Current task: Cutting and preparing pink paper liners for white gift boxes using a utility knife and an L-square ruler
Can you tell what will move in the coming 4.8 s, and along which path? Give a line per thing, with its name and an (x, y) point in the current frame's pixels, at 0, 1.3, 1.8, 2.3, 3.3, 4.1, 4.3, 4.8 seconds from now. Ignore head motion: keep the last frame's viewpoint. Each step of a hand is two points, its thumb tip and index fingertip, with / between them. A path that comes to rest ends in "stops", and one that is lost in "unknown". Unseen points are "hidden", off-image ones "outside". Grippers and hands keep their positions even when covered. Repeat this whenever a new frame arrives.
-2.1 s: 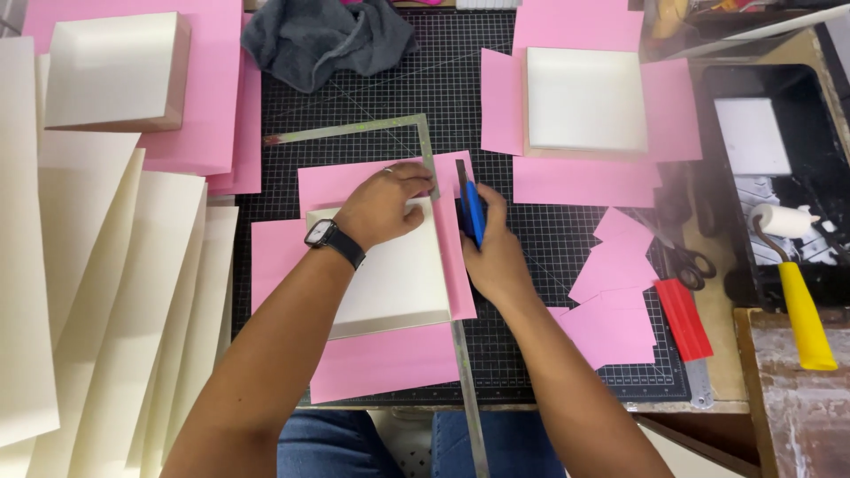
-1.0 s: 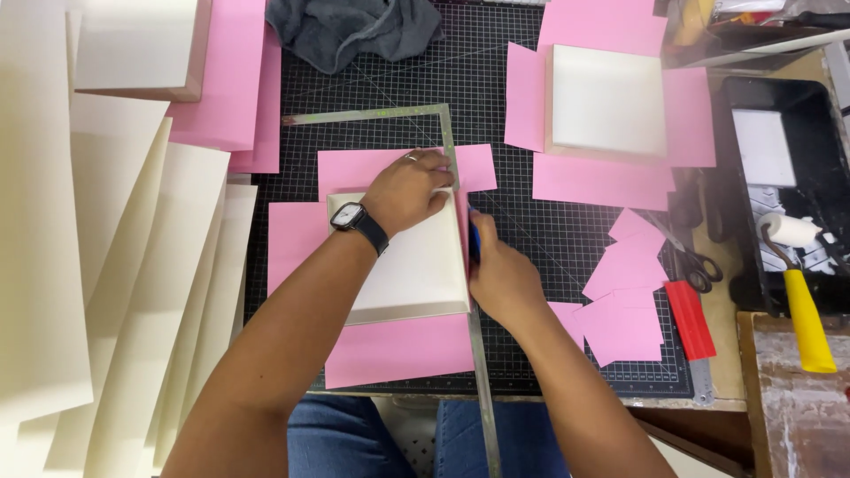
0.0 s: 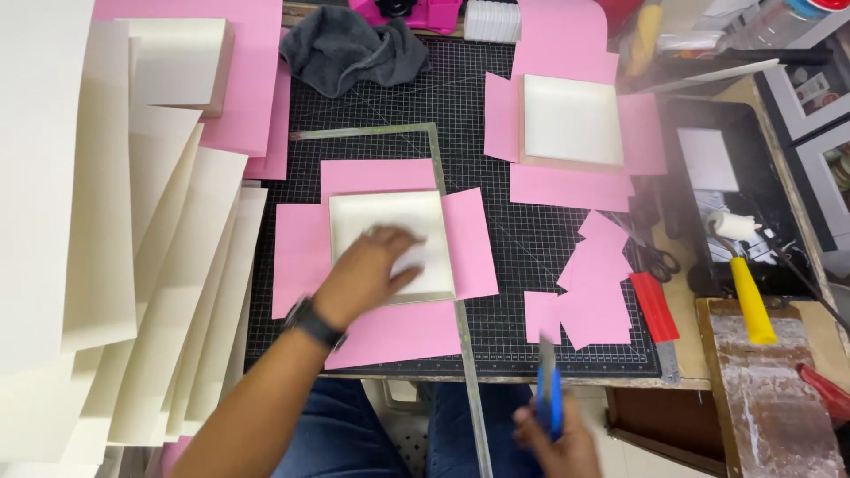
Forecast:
blue utility knife: (549, 388) hidden hidden (563, 381) (559, 372) (539, 380) stops
metal L-square ruler: (453, 266) hidden hidden (478, 234) (470, 241) stops
white box on pink paper: (390, 246) (577, 108) stops
white box on pink paper: (173, 66) (173, 66) (182, 59) (297, 50) (402, 242) stops
left hand: (419, 270)/(424, 243) (580, 149)/(583, 133) (216, 72)/(201, 57) (329, 131)/(333, 106) (380, 308)/(403, 289) (455, 237)/(463, 249) stops

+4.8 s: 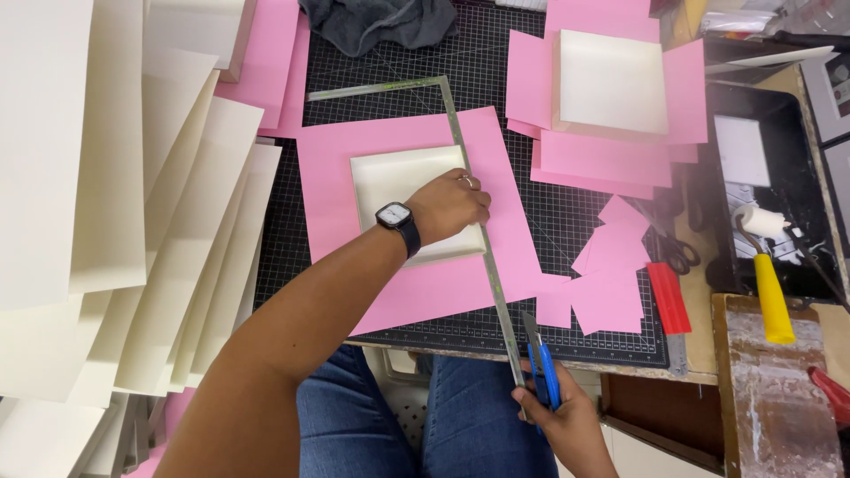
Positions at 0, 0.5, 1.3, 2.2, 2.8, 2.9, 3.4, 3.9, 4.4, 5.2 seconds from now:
blue utility knife: (542, 364) (539, 337) (502, 313) (512, 349) (581, 358) (604, 349) (524, 363) (481, 398) (498, 424) (502, 384)
metal L-square ruler: (479, 219) (481, 218) (477, 212) (478, 208) (491, 211) (498, 210) (447, 215) (430, 243) (407, 259) (408, 232)
white box on pink paper: (417, 206) (417, 205) (419, 206) (420, 204) (412, 209) (404, 214) (447, 209) (455, 200) stops
left hand: (469, 210)/(472, 225) (469, 210)/(470, 225) (470, 209)/(471, 224) (472, 209)/(474, 221) (365, 225)/(386, 185) (356, 243)/(354, 192) (403, 241)/(384, 193) (400, 215)/(399, 198) (395, 228)/(400, 209) (421, 276)/(398, 210)
right hand: (517, 392)/(522, 362) (528, 366)/(542, 321) (493, 331)/(501, 286) (520, 394)/(515, 343) (556, 392)/(552, 349) (578, 391)/(570, 342) (484, 401)/(490, 340) (443, 444)/(459, 380) outside/(476, 410) (477, 420)/(484, 377)

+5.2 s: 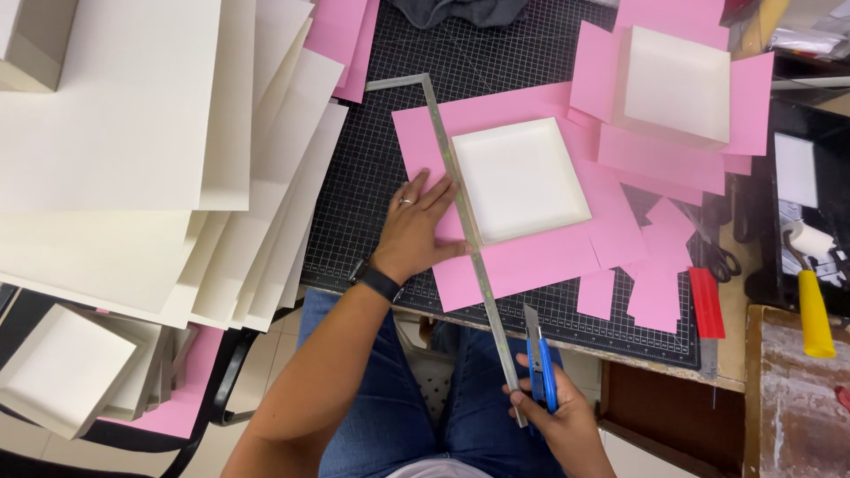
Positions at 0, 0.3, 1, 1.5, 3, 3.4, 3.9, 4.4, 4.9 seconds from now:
blue utility knife: (541, 364) (537, 366) (516, 354) (515, 355) (500, 300) (498, 300) (493, 291) (536, 359) (569, 356)
metal L-square ruler: (464, 206) (464, 208) (464, 210) (463, 211) (463, 208) (463, 208) (463, 209) (462, 211) (485, 229)
left hand: (471, 250)/(455, 184) (469, 252)/(456, 184) (470, 253)/(456, 186) (469, 253)/(456, 186) (470, 255)/(455, 187) (469, 255)/(454, 188) (469, 256)/(454, 188) (470, 256)/(454, 188) (450, 231)/(452, 194)
right hand: (514, 394)/(521, 355) (515, 393)/(520, 357) (505, 382)/(513, 346) (503, 383)/(511, 347) (497, 330)/(503, 285) (496, 331)/(503, 286) (496, 333)/(497, 284) (531, 390)/(553, 331) (541, 407)/(540, 338)

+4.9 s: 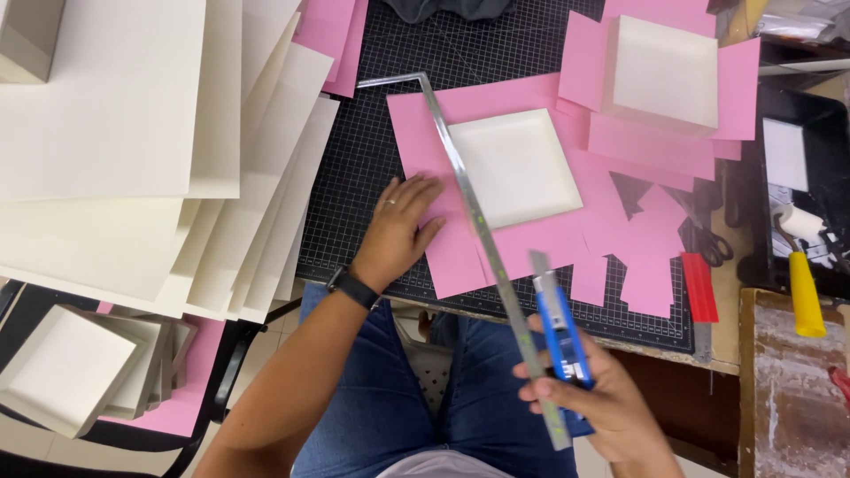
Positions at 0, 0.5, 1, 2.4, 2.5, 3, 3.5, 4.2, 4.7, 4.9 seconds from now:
blue utility knife: (562, 339) (646, 325) (660, 316) (525, 332) (526, 330) (538, 309) (519, 299) (548, 347) (592, 330) (532, 309)
metal L-square ruler: (477, 216) (573, 199) (591, 198) (505, 196) stops
white box on pink paper: (514, 170) (457, 201) (446, 194) (447, 183) stops
small pink paper offcut: (588, 280) (588, 280) (588, 280) (588, 280) (588, 280) (588, 280) (588, 280) (588, 280) (609, 282) (610, 282)
left hand: (443, 219)/(445, 183) (480, 270)/(492, 267) (533, 235)/(567, 229) (500, 270)/(522, 248) (504, 272)/(517, 251) (508, 272)/(503, 256) stops
right hand: (535, 388)/(533, 322) (613, 363)/(614, 309) (627, 346)/(627, 303) (501, 359)/(507, 329) (501, 358)/(508, 328) (525, 334)/(542, 290) (509, 325)/(527, 280) (540, 380)/(557, 328) (579, 358)/(601, 311) (523, 337)/(540, 290)

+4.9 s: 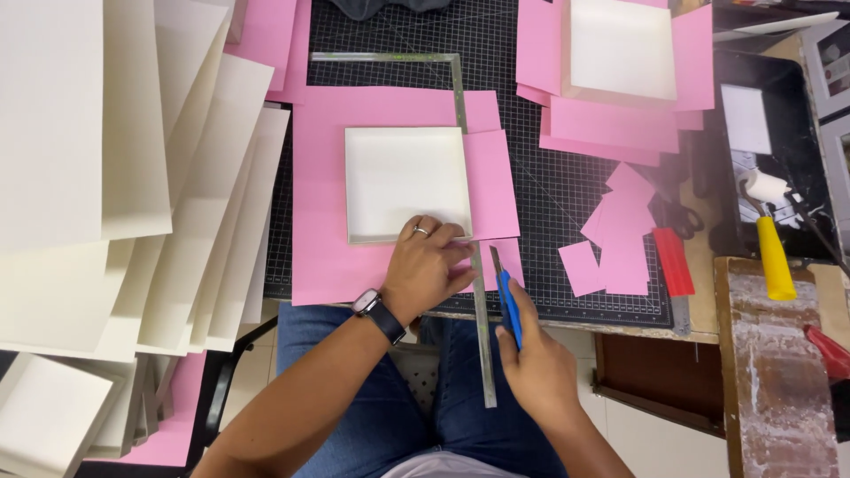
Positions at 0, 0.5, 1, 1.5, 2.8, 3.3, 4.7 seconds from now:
blue utility knife: (507, 301) (490, 288) (536, 309) (570, 193) (507, 133) (509, 129) (494, 170)
small pink paper offcut: (501, 264) (501, 264) (526, 260) hidden (581, 257) stops
left hand: (476, 270)/(472, 253) (476, 271)/(472, 251) (476, 267)/(473, 250) (460, 170)/(470, 148) (449, 133)/(457, 124) (449, 132)/(463, 121) (446, 137)/(455, 130)
right hand: (501, 331)/(514, 282) (488, 321)/(496, 271) (530, 339)/(543, 293) (543, 222)/(560, 201) (490, 165)/(500, 151) (488, 156)/(500, 144) (490, 189)/(493, 158)

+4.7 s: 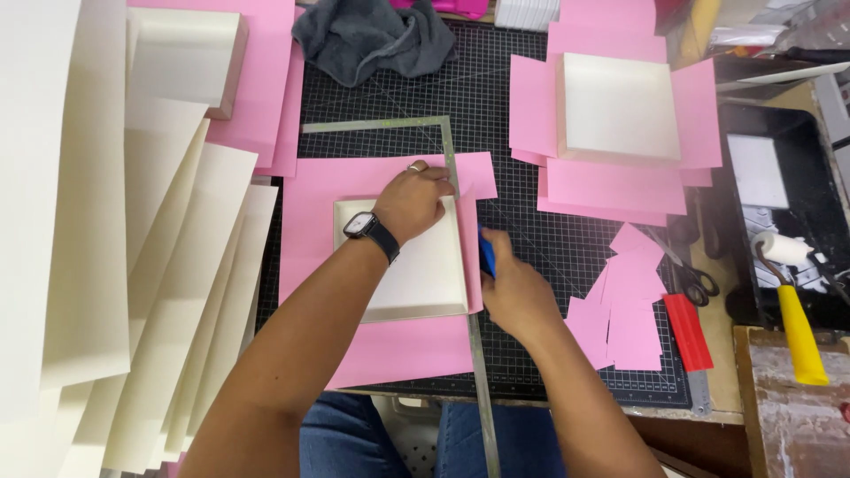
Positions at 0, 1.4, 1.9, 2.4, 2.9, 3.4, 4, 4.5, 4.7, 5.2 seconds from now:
blue utility knife: (486, 252) (593, 410) (550, 394) (543, 396) (547, 398) (514, 372) (506, 358) (504, 352) (519, 410) (565, 411)
metal L-square ruler: (466, 259) (510, 266) (488, 257) (489, 251) (488, 247) (486, 244) (487, 241) (485, 238) (488, 238) (489, 251)
white box on pink paper: (400, 258) (386, 304) (423, 249) (424, 241) (425, 239) (425, 239) (427, 237) (423, 236) (425, 236) (423, 245)
left hand: (439, 203)/(449, 195) (444, 347)/(453, 311) (492, 252)/(477, 224) (482, 255)/(487, 269) (482, 253)/(488, 266) (482, 252)/(480, 267) (482, 252)/(483, 266) (496, 255)/(486, 263) (483, 251)/(483, 264) (423, 259)/(450, 233)
right hand: (482, 274)/(485, 239) (553, 437)/(558, 398) (524, 425)/(528, 389) (521, 428)/(526, 394) (529, 424)/(536, 399) (507, 400)/(517, 344) (501, 386)/(510, 332) (509, 391)/(506, 336) (523, 454)/(525, 392) (532, 442)/(548, 406)

